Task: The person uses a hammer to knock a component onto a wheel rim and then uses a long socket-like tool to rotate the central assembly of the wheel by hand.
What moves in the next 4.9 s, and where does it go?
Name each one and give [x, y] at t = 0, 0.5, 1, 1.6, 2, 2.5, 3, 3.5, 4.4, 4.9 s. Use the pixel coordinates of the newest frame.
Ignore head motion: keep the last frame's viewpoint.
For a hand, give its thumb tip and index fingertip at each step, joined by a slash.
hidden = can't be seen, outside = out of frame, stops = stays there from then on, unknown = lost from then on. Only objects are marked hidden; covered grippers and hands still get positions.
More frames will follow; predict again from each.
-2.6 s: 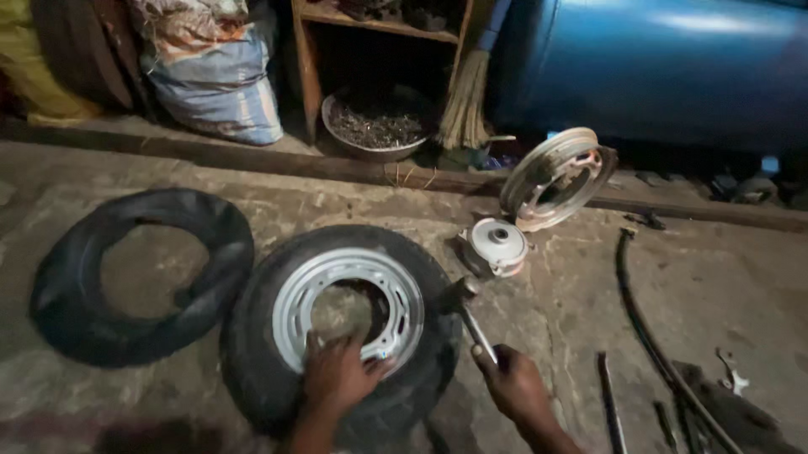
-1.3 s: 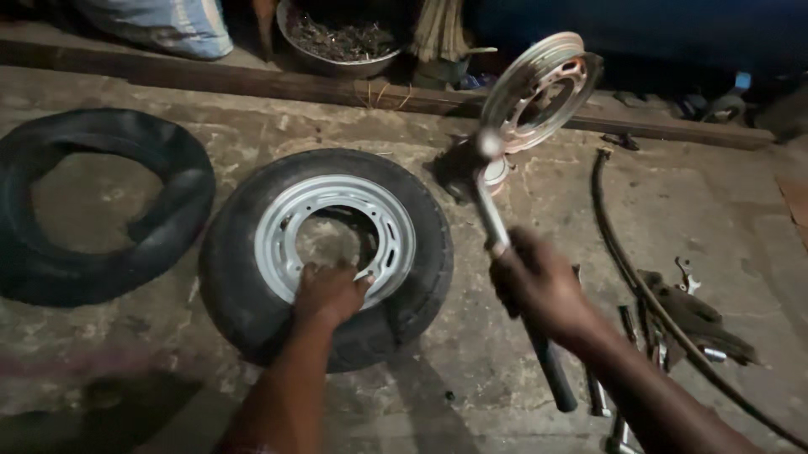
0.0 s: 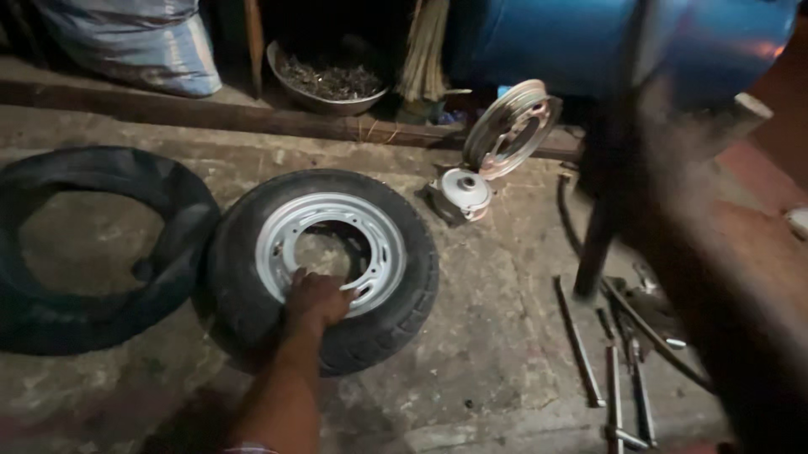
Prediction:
metal hammer: [625, 120] [518, 263] [620, 126] [493, 178] [550, 237] [501, 250] [463, 270] [529, 81] [534, 198] [537, 250]
wheel with black tire and silver rim: [328, 262] [335, 250] [313, 248] [285, 230] [308, 246] [330, 271] [324, 281] [325, 279] [320, 273] [315, 282]
left hand: [358, 293]/[337, 284] [347, 291]/[332, 279] [333, 307]/[288, 259] [319, 339]/[307, 279] [412, 292]/[355, 234] [381, 368]/[382, 295] [383, 252]/[349, 229] [370, 248]/[343, 245] [368, 247]/[347, 248] [371, 259]/[358, 266]
right hand: [603, 189]/[579, 215] [499, 245]/[494, 275] [505, 211]/[495, 244] [500, 195]/[488, 230] [559, 251]/[541, 278] [509, 260]/[506, 280] [467, 277]/[471, 293] [467, 199]/[467, 205] [486, 259]/[492, 269] [552, 261]/[556, 272]

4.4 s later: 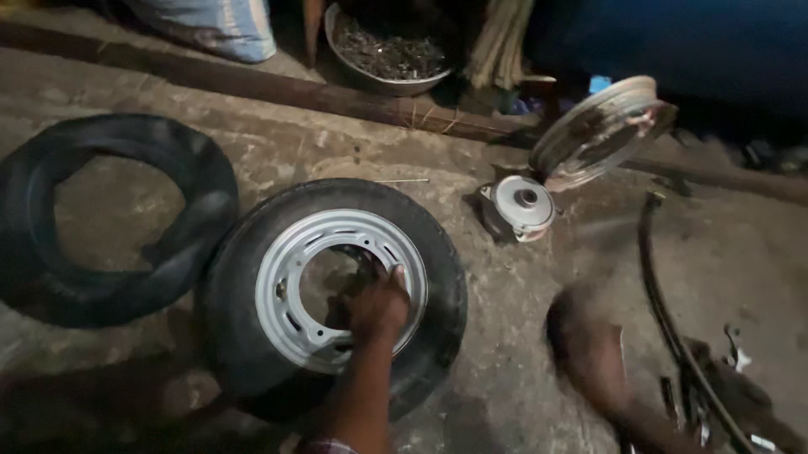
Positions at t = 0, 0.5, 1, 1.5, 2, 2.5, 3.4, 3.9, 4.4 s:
metal hammer: [621, 256] [608, 316] [661, 389] [677, 398] stops
wheel with black tire and silver rim: [337, 295] [328, 309] [337, 310] [344, 300] [355, 303] [419, 331] [472, 347] [570, 351] [548, 340]
round silver wheel hub: [521, 207] [521, 207] [521, 207] [536, 217] [549, 310] hidden hidden [570, 330] [570, 330]
left hand: [396, 275]/[374, 268] [396, 293]/[381, 295] [445, 306]/[380, 275] [427, 287]/[395, 302] [452, 293]/[403, 297] [484, 292]/[441, 293] [363, 368]/[338, 379] [504, 360]/[451, 323] [482, 346]/[436, 331]
right hand: [539, 321]/[545, 332] [627, 338]/[629, 350] [648, 379]/[656, 367] [538, 235]/[535, 246] [542, 344]/[538, 351] [519, 356]/[595, 284] [613, 370]/[638, 315] [677, 389]/[656, 363] [652, 374]/[643, 348]

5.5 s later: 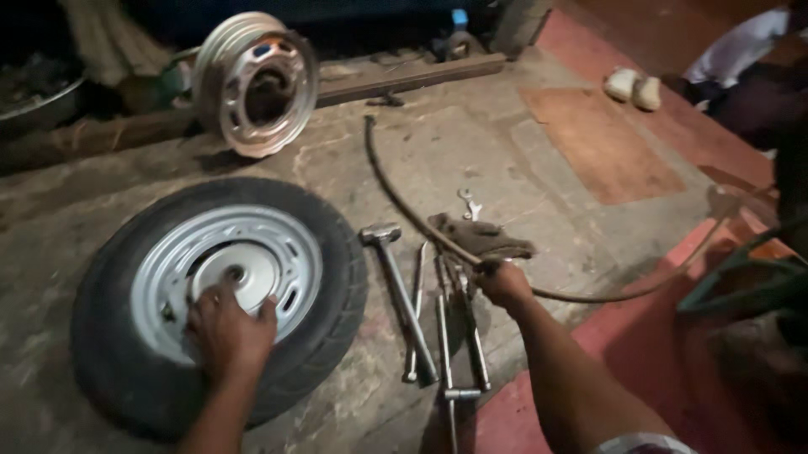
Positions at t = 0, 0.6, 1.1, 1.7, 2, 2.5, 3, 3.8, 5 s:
wheel with black tire and silver rim: [223, 300] [230, 282] [238, 277] [232, 288] [237, 298] [223, 302] stops
dark dirty rag: [480, 238] [471, 241] [557, 198] stops
small metal nut: hidden hidden hidden [368, 172] [290, 237] [290, 259] [285, 275] [282, 274] [278, 270]
left hand: [273, 300]/[232, 284] [316, 311]/[283, 294] [309, 322]/[279, 305] [299, 300]/[269, 281] [256, 280]/[220, 262] [243, 280]/[231, 272] [245, 283]/[232, 274] [244, 284]/[232, 275] [245, 279]/[228, 269]
right hand: [474, 275]/[477, 271] [498, 238]/[508, 238] [511, 225]/[510, 215] [369, 175]/[371, 170] [292, 233]/[294, 222] [298, 262]/[294, 251] [282, 282]/[290, 269] [283, 280]/[289, 269] [283, 275]/[284, 256]

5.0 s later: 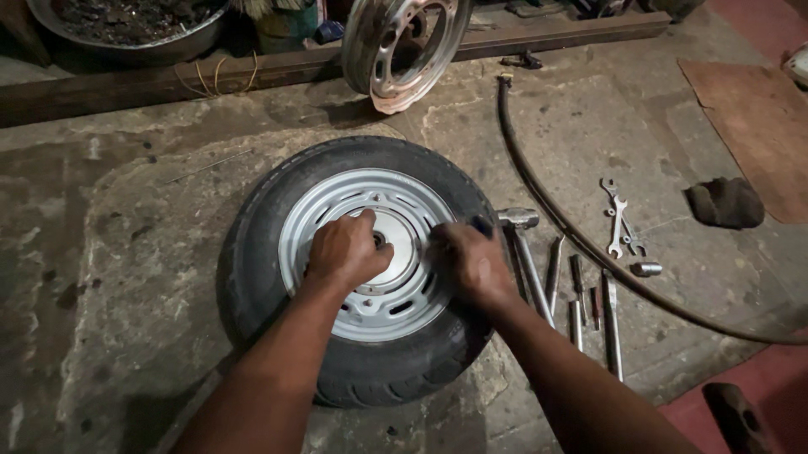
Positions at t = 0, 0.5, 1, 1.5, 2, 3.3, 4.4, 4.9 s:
small metal nut: [625, 240] [625, 240] [625, 240] [625, 240] [625, 240] [625, 240] hidden [618, 205]
right hand: [432, 252]/[434, 230] [431, 260]/[433, 252] [420, 254]/[434, 249] [424, 255]/[426, 243] [425, 262]/[427, 248] [451, 245]/[466, 211] [631, 257]/[647, 240] [614, 207]/[622, 203]

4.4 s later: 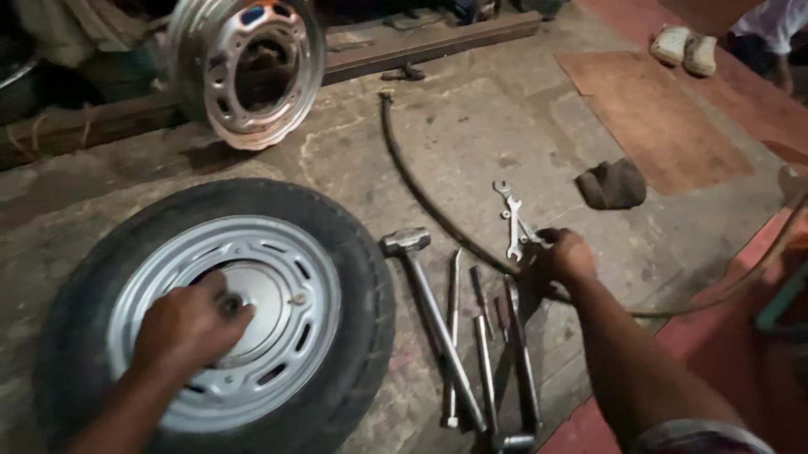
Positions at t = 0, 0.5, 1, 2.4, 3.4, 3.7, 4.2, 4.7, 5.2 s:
wheel with black tire and silver rim: [221, 325] [238, 330] [238, 323] [230, 318] [226, 319] [222, 317] [227, 321] [223, 325] [220, 332]
small metal nut: hidden [503, 208] [221, 236] [217, 243] [231, 240] [227, 240] [235, 250] stops
left hand: [252, 309]/[224, 293] [259, 302]/[220, 299] [250, 299]/[219, 297] [243, 296]/[215, 297] [240, 295]/[211, 298] [242, 295]/[213, 298] [244, 301]/[219, 299] [247, 299]/[221, 299] [247, 308]/[210, 296]
right hand: [529, 255]/[541, 235] [498, 210]/[507, 205] [230, 247]/[227, 235] [223, 252]/[227, 238] [230, 248]/[228, 235] [221, 251]/[226, 237] [243, 224]/[258, 209] [247, 239]/[246, 226] [516, 278]/[519, 270]

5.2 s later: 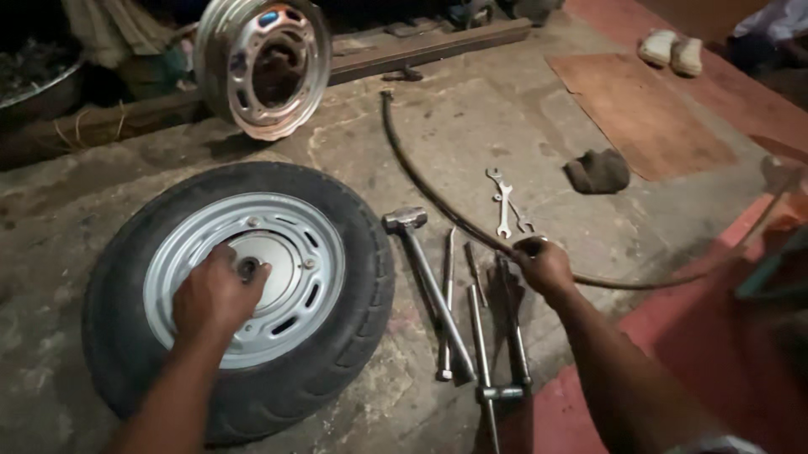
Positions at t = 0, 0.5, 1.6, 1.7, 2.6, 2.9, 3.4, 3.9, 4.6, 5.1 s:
wheel with black tire and silver rim: [242, 293] [237, 290] [245, 298] [244, 297] [242, 295] [241, 294] [232, 291] [244, 285] [271, 297] [263, 297]
small metal nut: [496, 197] hidden [258, 315] [246, 321] [256, 330] [256, 330] [256, 330] [256, 330] [256, 330] hidden
left hand: [267, 271]/[234, 261] [252, 287]/[216, 267] [265, 269]/[255, 258] [261, 270]/[251, 259] [269, 266]/[255, 254] [269, 267]/[254, 254] [265, 264]/[246, 254] [271, 261]/[245, 254] [234, 302]/[207, 293] [259, 288]/[244, 276]
right hand: [513, 252]/[516, 246] [497, 214]/[501, 204] [264, 319]/[265, 304] [254, 329]/[257, 313] [258, 326]/[270, 314] [263, 317]/[268, 307] [253, 318]/[261, 302] [459, 280]/[466, 266] [454, 245]/[461, 238] [245, 242]/[250, 229]

